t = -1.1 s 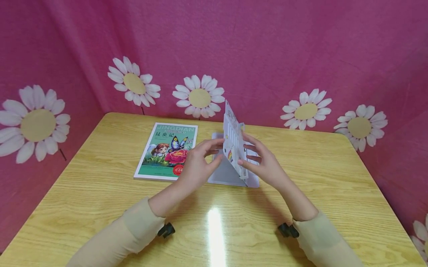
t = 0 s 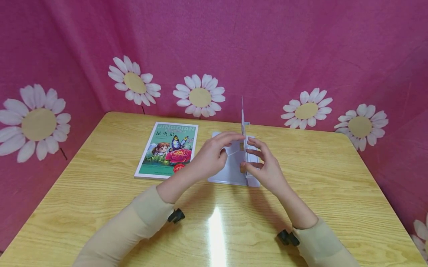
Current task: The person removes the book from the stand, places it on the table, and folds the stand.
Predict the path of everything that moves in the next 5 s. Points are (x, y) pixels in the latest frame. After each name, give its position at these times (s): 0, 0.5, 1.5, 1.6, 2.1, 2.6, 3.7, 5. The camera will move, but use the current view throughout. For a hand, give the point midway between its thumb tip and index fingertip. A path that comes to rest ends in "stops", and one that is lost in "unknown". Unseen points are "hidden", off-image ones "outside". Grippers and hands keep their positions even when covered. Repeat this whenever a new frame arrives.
left hand: (237, 143) (240, 142) (227, 145) (226, 147) (223, 151) stops
right hand: (247, 150) (251, 149) (260, 149) (261, 149) stops

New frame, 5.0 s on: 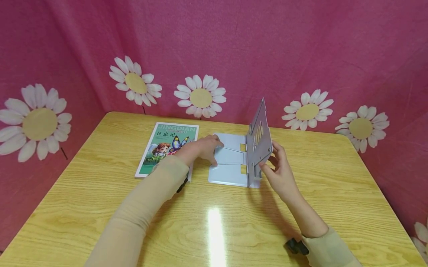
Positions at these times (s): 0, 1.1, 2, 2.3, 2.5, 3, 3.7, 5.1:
lavender unicorn book stand: (249, 152) (243, 152) (235, 147) (233, 145) (232, 145) (230, 146) (229, 152) (226, 156)
left hand: (224, 154) (213, 146) (218, 136) (220, 131) (221, 131) (216, 135) (207, 141) (199, 153)
right hand: (264, 150) (250, 150) (235, 154) (230, 157) (227, 158) (224, 160) (247, 151) (254, 153)

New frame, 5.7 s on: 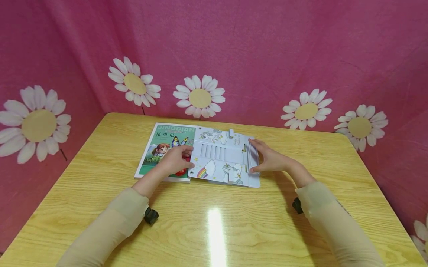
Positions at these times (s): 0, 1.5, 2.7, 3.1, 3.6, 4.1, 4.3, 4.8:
left hand: (198, 156) (203, 161) (212, 159) (228, 166) (238, 173) (242, 177) (241, 177) (242, 171)

